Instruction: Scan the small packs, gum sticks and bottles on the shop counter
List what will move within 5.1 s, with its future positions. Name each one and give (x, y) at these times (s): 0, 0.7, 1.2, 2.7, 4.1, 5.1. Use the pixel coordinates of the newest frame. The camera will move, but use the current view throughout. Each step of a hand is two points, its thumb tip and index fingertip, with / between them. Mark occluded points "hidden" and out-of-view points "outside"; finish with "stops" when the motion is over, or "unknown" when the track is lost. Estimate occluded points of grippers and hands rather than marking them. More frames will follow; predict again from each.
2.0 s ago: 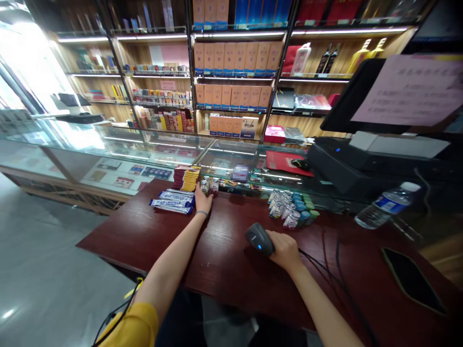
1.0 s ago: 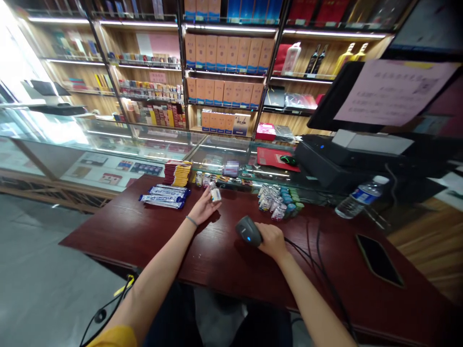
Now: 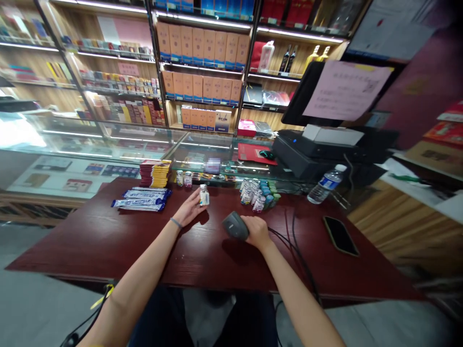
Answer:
dark gray barcode scanner: (236, 227) (274, 211) (288, 210) (239, 218) (241, 218) (235, 231)
small white bottle, yellow-green label: (204, 198) (241, 198) (249, 202) stops
small white bottle, pink label: (188, 179) (188, 179) (188, 179) (187, 179) (194, 185) (201, 192)
left hand: (201, 196)/(202, 188) (242, 202)/(240, 196) (250, 207)/(247, 201) (192, 184)/(184, 175) (195, 185)/(194, 184) (197, 191)/(202, 188)
right hand: (239, 228)/(239, 218) (273, 215)/(278, 209) (284, 213)/(291, 211) (245, 220)/(243, 212) (246, 221)/(244, 212) (240, 230)/(238, 221)

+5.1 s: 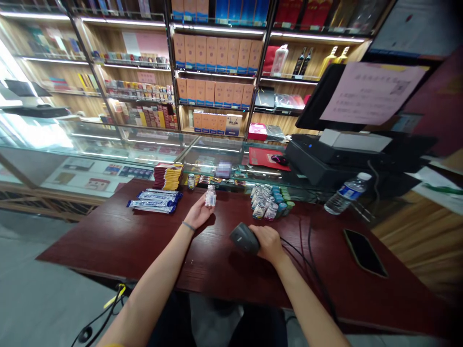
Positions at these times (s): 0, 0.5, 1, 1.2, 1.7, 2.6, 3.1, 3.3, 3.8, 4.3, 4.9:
dark gray barcode scanner: (245, 238) (284, 222) (309, 219) (312, 219) (314, 220) (252, 231) (247, 230) (247, 231) (246, 230) (241, 238) (264, 227)
small white bottle, pink label: (211, 197) (225, 201) (270, 216) (273, 217) stops
small white bottle, yellow-green label: (191, 180) (191, 180) (191, 180) (191, 180) (191, 180) (189, 186) (191, 180) (191, 181) (207, 193) (214, 203) (224, 205)
left hand: (207, 195)/(212, 192) (222, 202)/(220, 195) (271, 220)/(266, 212) (274, 223)/(270, 214) (273, 225)/(270, 215) (196, 189)/(188, 182) (197, 185)/(189, 177) (196, 185)/(190, 178) (206, 194)/(206, 188) (211, 201)/(216, 199) (223, 206)/(219, 199)
right hand: (250, 238)/(248, 229) (284, 225)/(290, 217) (303, 223)/(315, 220) (305, 223)/(318, 221) (307, 224)/(319, 222) (258, 231)/(256, 222) (253, 232)/(249, 221) (252, 232)/(249, 223) (252, 233)/(250, 223) (247, 240)/(245, 229) (266, 230)/(267, 220)

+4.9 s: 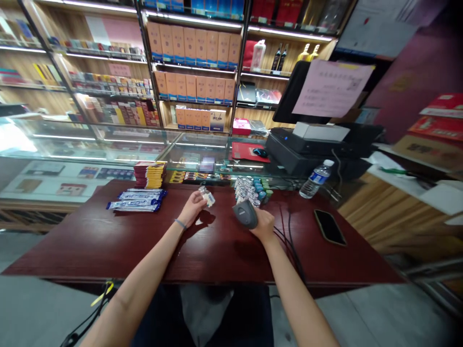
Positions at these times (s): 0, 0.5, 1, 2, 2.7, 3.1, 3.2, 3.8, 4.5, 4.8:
dark gray barcode scanner: (245, 214) (273, 205) (276, 205) (240, 207) (218, 216) (219, 214) (219, 215) (222, 211) (217, 216) (221, 213)
small white bottle, yellow-green label: (207, 198) (236, 203) (241, 205) hidden (240, 209) stops
yellow and red flat pack: hidden hidden hidden (152, 165) (150, 164) (153, 165) (153, 167) (182, 183) (190, 189) (193, 189)
left hand: (207, 199)/(203, 193) (239, 210)/(232, 203) (245, 213)/(238, 207) (175, 198)/(175, 195) (152, 177)/(155, 165) (153, 174)/(159, 166) (153, 174)/(158, 168) (180, 185)/(176, 183) (190, 193)/(186, 189) (194, 193)/(190, 190)
right hand: (247, 217)/(248, 207) (268, 208)/(277, 204) (271, 209)/(281, 203) (237, 210)/(243, 204) (222, 217)/(220, 209) (223, 216)/(221, 207) (222, 215)/(221, 207) (224, 214)/(226, 204) (219, 219)/(221, 212) (223, 217)/(226, 208)

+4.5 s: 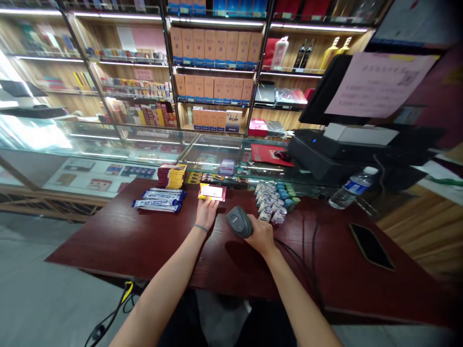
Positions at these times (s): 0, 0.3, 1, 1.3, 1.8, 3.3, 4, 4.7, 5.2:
dark gray barcode scanner: (239, 223) (245, 220) (293, 211) (298, 210) (298, 211) (249, 219) (248, 221) (238, 226) (256, 221)
yellow and red flat pack: (212, 193) (215, 193) (248, 192) (252, 193) (251, 193) (244, 193) stops
yellow and red flat pack: (176, 168) (176, 168) (176, 168) (176, 168) (176, 168) (177, 170) (202, 185) (206, 191) (207, 189)
left hand: (211, 197)/(206, 192) (215, 196)/(211, 193) (242, 199)/(244, 194) (250, 196)/(249, 195) (248, 199)/(248, 196) (175, 176)/(182, 170) (200, 191)/(197, 188) (204, 196)/(202, 193) (207, 194)/(205, 192)
right hand: (242, 226)/(243, 219) (247, 224)/(249, 216) (285, 214)/(296, 209) (289, 214)/(301, 208) (288, 214)/(300, 210) (248, 223)/(251, 214) (248, 224)/(250, 214) (243, 231)/(242, 224) (254, 224)/(260, 213)

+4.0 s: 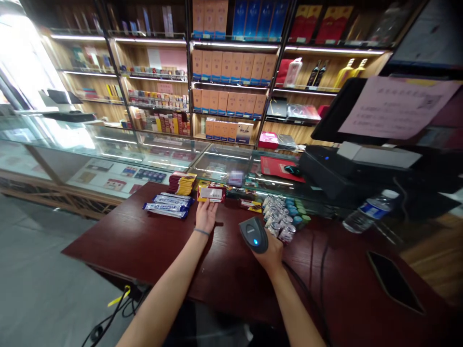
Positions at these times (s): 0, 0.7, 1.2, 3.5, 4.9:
dark gray barcode scanner: (254, 235) (244, 240) (263, 236) (298, 235) (252, 238)
yellow and red flat pack: (211, 194) (214, 200) (215, 199) (252, 203) (252, 203)
left hand: (208, 199)/(206, 197) (212, 205)/(210, 202) (214, 204)/(213, 201) (239, 208)/(244, 201) (184, 180)/(186, 176)
right hand: (254, 239)/(257, 228) (249, 245)/(248, 238) (261, 239)/(267, 228) (286, 235)/(299, 230) (255, 241)/(255, 230)

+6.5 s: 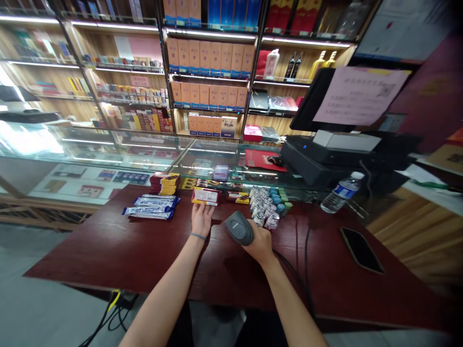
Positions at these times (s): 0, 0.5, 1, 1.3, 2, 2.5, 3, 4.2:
dark gray barcode scanner: (239, 229) (274, 212) (286, 213) (285, 213) (275, 214) (243, 219) (242, 219) (234, 228)
yellow and red flat pack: (205, 196) (219, 190) (242, 196) stops
yellow and red flat pack: (168, 177) (168, 177) (168, 177) (168, 177) (168, 177) (168, 177) (170, 179) (201, 195)
left hand: (204, 202)/(201, 202) (217, 195)/(213, 190) (236, 201)/(241, 198) (241, 202)/(245, 199) (222, 201)/(227, 194) (171, 191)/(175, 182) (166, 186)/(173, 178) (200, 201)/(199, 197)
right hand: (241, 233)/(243, 222) (268, 218)/(277, 211) (281, 218)/(289, 212) (280, 218)/(289, 211) (269, 218)/(278, 211) (242, 225)/(246, 214) (242, 224)/(244, 214) (239, 234)/(237, 223)

